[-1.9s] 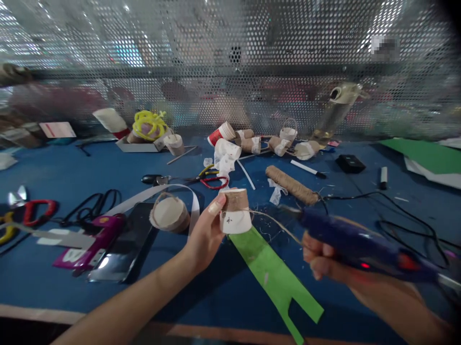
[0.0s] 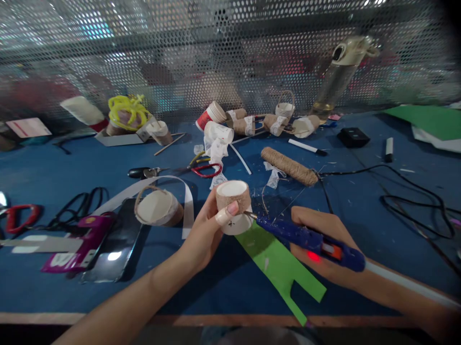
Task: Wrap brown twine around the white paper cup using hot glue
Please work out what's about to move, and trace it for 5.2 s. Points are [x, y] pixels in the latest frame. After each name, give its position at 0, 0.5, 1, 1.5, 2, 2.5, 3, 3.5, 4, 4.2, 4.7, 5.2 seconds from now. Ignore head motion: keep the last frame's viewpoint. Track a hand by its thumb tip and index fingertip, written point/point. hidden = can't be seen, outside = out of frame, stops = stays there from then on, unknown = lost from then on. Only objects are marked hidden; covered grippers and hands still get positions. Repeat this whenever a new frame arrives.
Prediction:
twine-wrapped white paper cup: [235, 206] [233, 205] [234, 204] [237, 203] [233, 204] [236, 203] [239, 203] [246, 203] [247, 205] [249, 209] [253, 214] [256, 218]
blue hot glue gun: [308, 241] [307, 238] [309, 232] [310, 236] [306, 229] [309, 235] [316, 216] [307, 213] [316, 199] [315, 196] [309, 193] [306, 196]
left hand: [238, 200]/[237, 186] [234, 198]/[237, 186] [230, 197]/[237, 185] [230, 194]/[239, 182] [222, 191]/[234, 185] [221, 190]/[231, 180] [225, 190]/[231, 182] [243, 200]/[238, 181] [246, 205]/[239, 185] [246, 206]/[242, 187] [250, 208]/[250, 194] [251, 211]/[251, 195]
right hand: [291, 241]/[311, 246] [292, 238]/[313, 243] [293, 237]/[315, 242] [292, 240]/[316, 243] [293, 233]/[313, 239] [292, 238]/[314, 243] [290, 221]/[307, 228] [269, 238]/[272, 228] [280, 210]/[293, 210] [278, 210]/[291, 210] [280, 212]/[288, 211] [277, 211]/[286, 214]

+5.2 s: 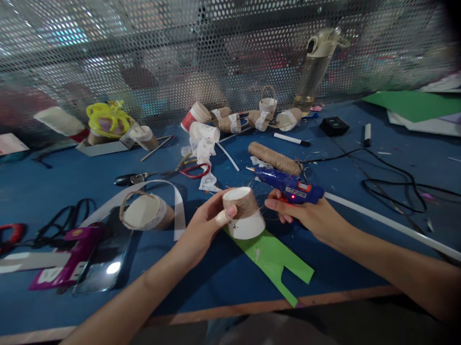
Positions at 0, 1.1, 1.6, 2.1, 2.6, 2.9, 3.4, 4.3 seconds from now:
twine-wrapped white paper cup: [243, 213] [248, 217] [243, 216] [227, 206] [219, 202] stops
blue hot glue gun: [290, 186] [292, 192] [288, 198] [295, 210] [299, 228] [297, 225] [296, 229] [293, 225]
left hand: [237, 206]/[238, 191] [238, 212]/[242, 196] [241, 211]/[240, 193] [214, 191]/[229, 186] [200, 190]/[220, 182] [200, 191]/[217, 184] [204, 193]/[217, 177] [203, 191]/[214, 176]
right hand: [264, 204]/[273, 205] [262, 211]/[277, 205] [261, 217]/[274, 206] [266, 221]/[274, 216] [276, 231]/[294, 233] [277, 228]/[295, 231] [276, 232]/[299, 232] [277, 228]/[297, 230]

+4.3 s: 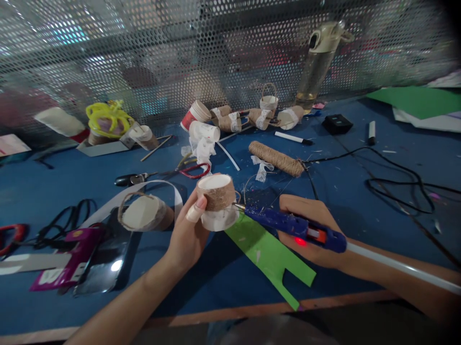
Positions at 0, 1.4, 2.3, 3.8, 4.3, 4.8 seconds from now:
twine-wrapped white paper cup: [218, 201] [220, 202] [219, 202] [237, 208] [242, 211] [244, 213]
blue hot glue gun: [294, 227] [292, 229] [291, 223] [293, 195] [291, 193] [289, 193]
left hand: [202, 193]/[213, 176] [204, 189]/[217, 183] [201, 186]/[219, 183] [231, 202]/[232, 187] [233, 203]/[238, 190] [236, 207]/[241, 191]
right hand: [278, 229]/[298, 232] [277, 231]/[298, 231] [278, 227]/[297, 231] [265, 213]/[276, 215] stops

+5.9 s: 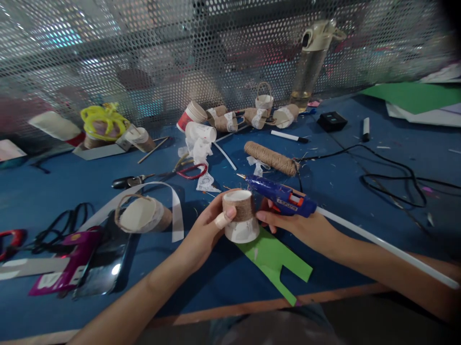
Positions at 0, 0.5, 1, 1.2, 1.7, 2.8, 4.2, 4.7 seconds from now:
twine-wrapped white paper cup: [240, 216] [223, 208] [219, 204] [220, 206] [216, 204] [215, 203] [216, 204] [219, 205]
blue hot glue gun: [281, 196] [285, 189] [306, 201] [296, 214] [291, 221] [289, 222] [287, 224] [288, 226]
left hand: [235, 205]/[240, 192] [208, 189]/[227, 186] [203, 184]/[226, 184] [206, 190]/[225, 184] [202, 190]/[216, 176] [201, 192]/[217, 185] [196, 186]/[217, 183] [203, 186]/[219, 186]
right hand: [252, 218]/[267, 207] [258, 206]/[269, 201] [266, 226]/[281, 222] [265, 234]/[272, 225] [272, 229]/[286, 231] [277, 226]/[296, 228] [276, 228]/[294, 229] [274, 229]/[294, 232]

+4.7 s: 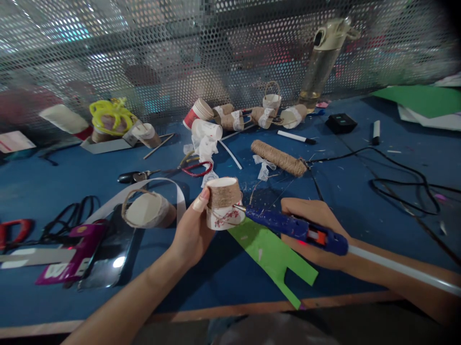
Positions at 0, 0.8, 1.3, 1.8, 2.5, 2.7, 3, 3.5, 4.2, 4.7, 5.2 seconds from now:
twine-wrapped white paper cup: [225, 203] [227, 201] [238, 205] [239, 207] [235, 206] [236, 206] [238, 209] [242, 213] [245, 215] stops
blue hot glue gun: [295, 228] [297, 214] [287, 213] [295, 211] [298, 202] [296, 193] [293, 193] [290, 194] [291, 197] stops
left hand: [209, 184]/[225, 184] [211, 184]/[228, 183] [230, 193]/[240, 186] [236, 197]/[235, 188] [237, 200]/[229, 188] [241, 204]/[231, 189] [243, 206]/[233, 192] [243, 205]/[238, 194] [240, 203]/[242, 195] [240, 204]/[245, 197] [238, 203]/[249, 196]
right hand: [280, 231]/[301, 234] [277, 218]/[290, 222] [262, 232]/[264, 211] [268, 220]/[273, 213] [268, 214]/[276, 209] [266, 207]/[276, 206] [265, 206]/[276, 205] [264, 208]/[277, 205] [266, 210]/[276, 206] [266, 215]/[275, 207] [265, 217]/[274, 208]

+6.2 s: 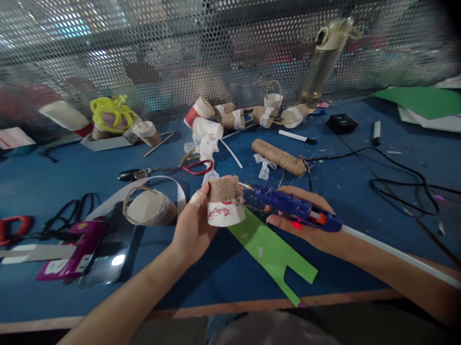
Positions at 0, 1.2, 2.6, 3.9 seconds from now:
blue hot glue gun: [294, 208] [296, 230] stops
left hand: [209, 181]/[229, 181] [218, 191]/[222, 178] [210, 187]/[224, 179] [209, 185]/[222, 181]
right hand: [267, 221]/[275, 215] [282, 232]/[300, 230] stops

